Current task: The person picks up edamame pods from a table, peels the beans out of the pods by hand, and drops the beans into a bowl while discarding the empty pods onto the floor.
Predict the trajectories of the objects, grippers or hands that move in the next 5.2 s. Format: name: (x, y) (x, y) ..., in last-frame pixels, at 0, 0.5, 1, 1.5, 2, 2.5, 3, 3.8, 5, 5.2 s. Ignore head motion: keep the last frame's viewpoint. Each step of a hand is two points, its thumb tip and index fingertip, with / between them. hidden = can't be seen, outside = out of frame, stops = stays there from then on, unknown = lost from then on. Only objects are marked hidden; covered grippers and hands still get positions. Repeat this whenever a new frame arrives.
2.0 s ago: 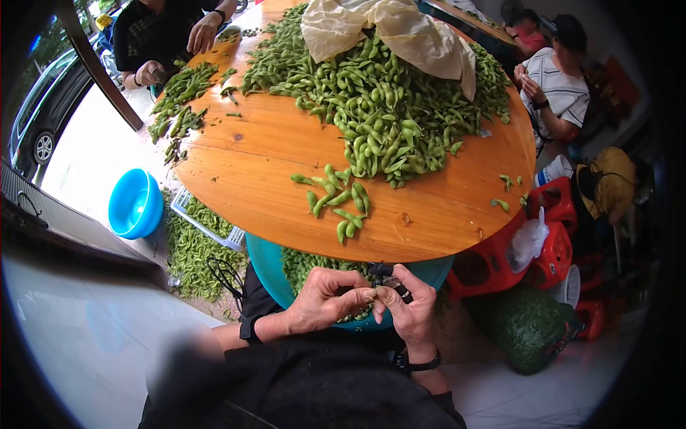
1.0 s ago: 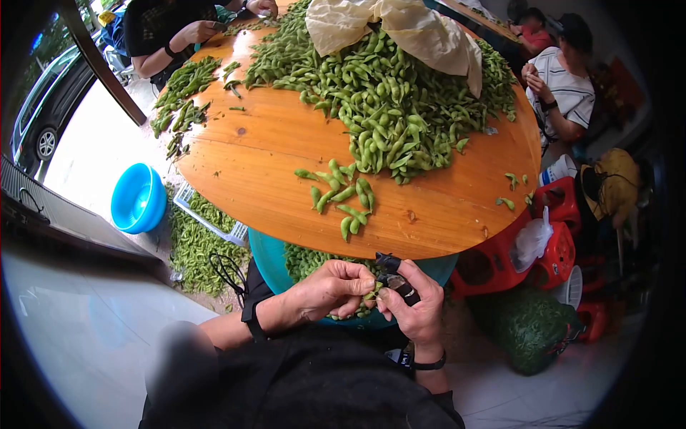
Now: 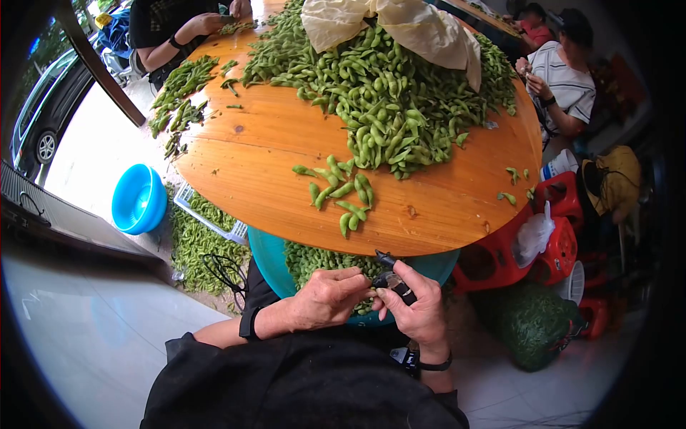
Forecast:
green edamame pod: (373, 292) (378, 287) (377, 273) (374, 280) (372, 289) (441, 306) hidden hidden hidden hidden
green edamame pod: (344, 223) (344, 223) (344, 223) (344, 223) (344, 223) (344, 223) (334, 214) (362, 276) hidden hidden
green edamame pod: (354, 222) (354, 222) (354, 222) (354, 222) (354, 222) (354, 222) (354, 222) (354, 222) (355, 211) (385, 229)
left hand: (369, 296)/(365, 291) (371, 284)/(369, 298) (376, 278)/(378, 283) (369, 288)/(379, 286) (372, 295)/(389, 281) (354, 305)/(362, 303) (331, 226)/(329, 215) (352, 277)/(353, 278) (352, 222)/(351, 210) (372, 233)/(372, 236)
right hand: (380, 289)/(382, 262) (380, 289)/(377, 266) (389, 274)/(398, 254) (385, 282)/(393, 262) (376, 291)/(384, 274) (454, 302)/(458, 291) (425, 280)/(426, 267) (373, 283)/(366, 273) (495, 282)/(500, 272) (417, 270)/(413, 260)

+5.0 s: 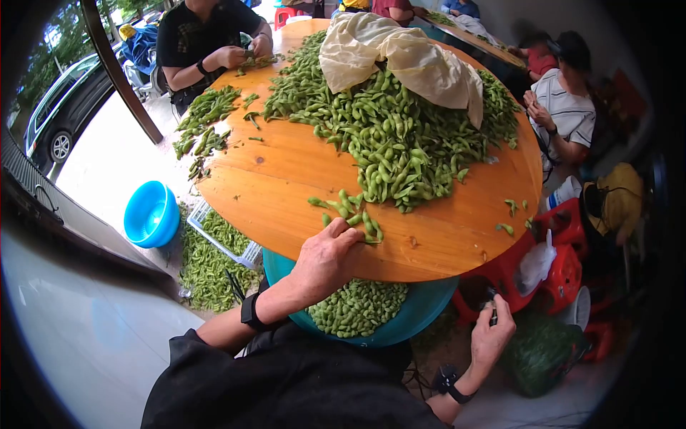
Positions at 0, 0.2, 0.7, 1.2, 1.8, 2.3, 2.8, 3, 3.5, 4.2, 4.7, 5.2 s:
green edamame pod: (362, 239) (388, 255) (391, 267) (381, 284) (376, 288) (397, 300) hidden hidden hidden hidden hidden hidden
left hand: (359, 249)/(359, 238) (376, 259)/(376, 262) (380, 276)/(373, 273) (378, 302)/(380, 275) (362, 308)/(375, 280) (359, 303)/(365, 289) (343, 281)/(358, 270) (375, 283)/(390, 275) (396, 314)/(404, 310) (370, 301)/(367, 300) (365, 307)/(364, 307) (363, 300)/(361, 304)
right hand: (491, 306)/(495, 296) (416, 293)/(413, 285) (390, 281)/(381, 269) (384, 295)/(379, 287) (379, 304)/(378, 294) (409, 306)/(409, 295) (468, 325)/(473, 314) (464, 324)/(466, 316) (460, 326)/(462, 318) (382, 308)/(380, 301) (378, 308)/(375, 300) (372, 305)/(373, 294)

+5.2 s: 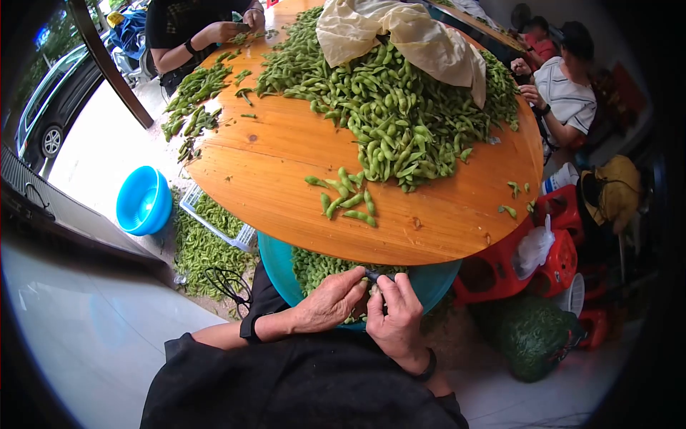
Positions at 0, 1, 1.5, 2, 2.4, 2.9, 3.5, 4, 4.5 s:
green edamame pod: (372, 287) (381, 277) (376, 281) (374, 278) (367, 275) (461, 313) hidden hidden hidden
green edamame pod: (360, 217) (360, 217) (360, 217) (360, 217) (360, 217) (361, 217) (386, 241) (383, 251) (383, 270)
left hand: (366, 286)/(364, 289) (370, 284)/(364, 290) (374, 293)/(360, 288) (367, 282)/(362, 304) (368, 285)/(365, 298) (350, 243)/(362, 232) (376, 243)/(371, 240) (373, 259)/(366, 251) (379, 272)/(376, 261)
right hand: (375, 291)/(377, 279) (382, 289)/(376, 282) (383, 292)/(381, 287) (380, 294)/(377, 287) (376, 289)/(377, 276) (479, 316)/(481, 304) (392, 261)/(382, 244) (388, 261)/(378, 247) (386, 282)/(384, 271)

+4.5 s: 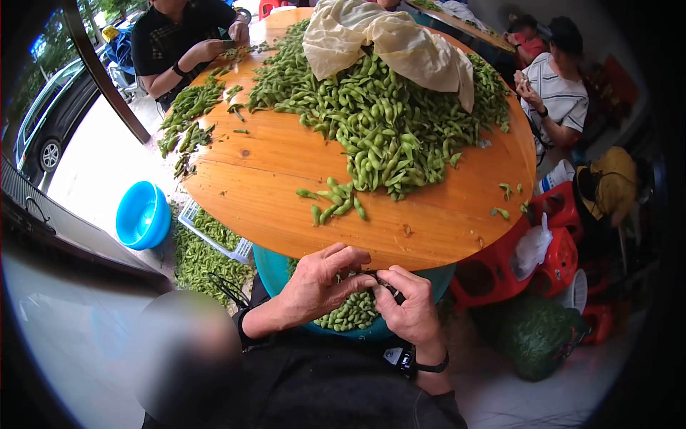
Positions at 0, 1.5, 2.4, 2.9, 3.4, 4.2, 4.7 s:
green edamame pod: (374, 278) (368, 271) (377, 275) (470, 299) hidden hidden hidden
green edamame pod: (360, 209) (360, 209) (360, 209) (360, 211) (389, 256) (379, 282) (379, 279)
left hand: (368, 279)/(365, 268) (367, 279)/(382, 261) (362, 284)/(378, 280) (348, 214)/(361, 204) (379, 271)/(372, 262) (367, 289)/(364, 278) (372, 284)/(383, 270)
right hand: (377, 289)/(374, 278) (376, 283)/(378, 270) (390, 285)/(395, 276) (473, 300)/(475, 288) (394, 276)/(389, 262) (389, 287)/(381, 276) (384, 290)/(386, 278)

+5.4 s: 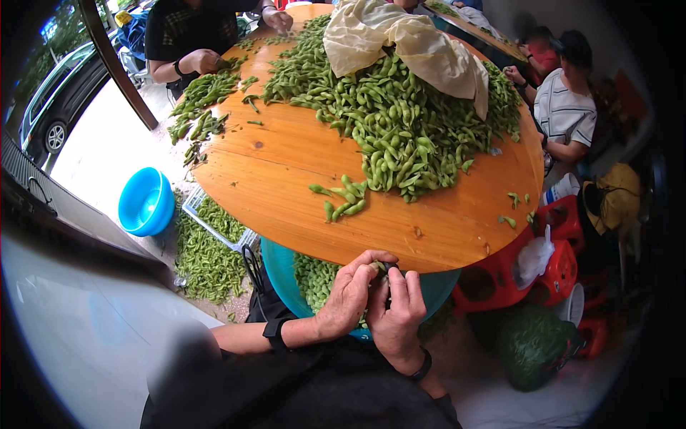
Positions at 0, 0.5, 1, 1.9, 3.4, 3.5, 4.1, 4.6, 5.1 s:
green edamame pod: (378, 267) (379, 268) (381, 270) (434, 276) hidden hidden hidden hidden hidden
green edamame pod: (341, 210) (341, 210) (341, 210) (341, 210) (385, 259) (384, 261) (380, 276) (383, 271) (382, 282)
left hand: (370, 268)/(390, 270) (367, 269)/(391, 269) (368, 275)/(389, 280) (343, 242)/(383, 246) (371, 269)/(371, 263) (370, 271)/(370, 265) (382, 283)/(382, 272) (369, 269)/(376, 262) (379, 288)/(374, 285)
right hand: (384, 283)/(389, 267) (384, 283)/(388, 269) (385, 284)/(390, 270) (438, 286)/(437, 275) (390, 272)/(380, 257) (389, 274)/(379, 261) (387, 286)/(385, 274) (400, 284)/(398, 273) (393, 289)/(388, 277)

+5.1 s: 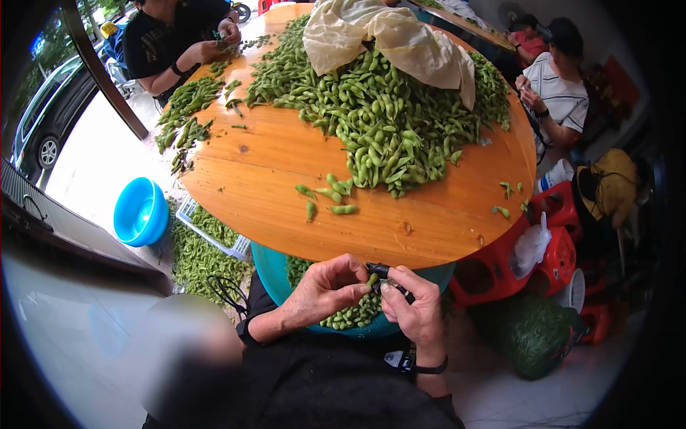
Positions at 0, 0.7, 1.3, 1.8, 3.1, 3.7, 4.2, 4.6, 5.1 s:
green edamame pod: (372, 280) (372, 285) (370, 288) (368, 287) (357, 286) (419, 289) hidden hidden hidden
green edamame pod: (310, 210) (310, 210) (310, 210) (310, 210) (310, 210) (310, 210) (305, 205) (362, 276) (367, 290)
left hand: (368, 287)/(364, 284) (365, 289)/(365, 289) (365, 290)/(364, 296) (368, 292)/(359, 299) (355, 291)/(364, 287) (341, 277)/(357, 284) (308, 215)/(302, 209) (359, 280)/(355, 276) (363, 295)/(357, 300)
right hand: (383, 287)/(378, 275) (381, 296)/(377, 287) (377, 293)/(375, 285) (374, 297)/(375, 285) (372, 292)/(373, 282) (438, 293)/(438, 286) (438, 288)/(440, 274) (374, 286)/(368, 271) (374, 293)/(367, 283)

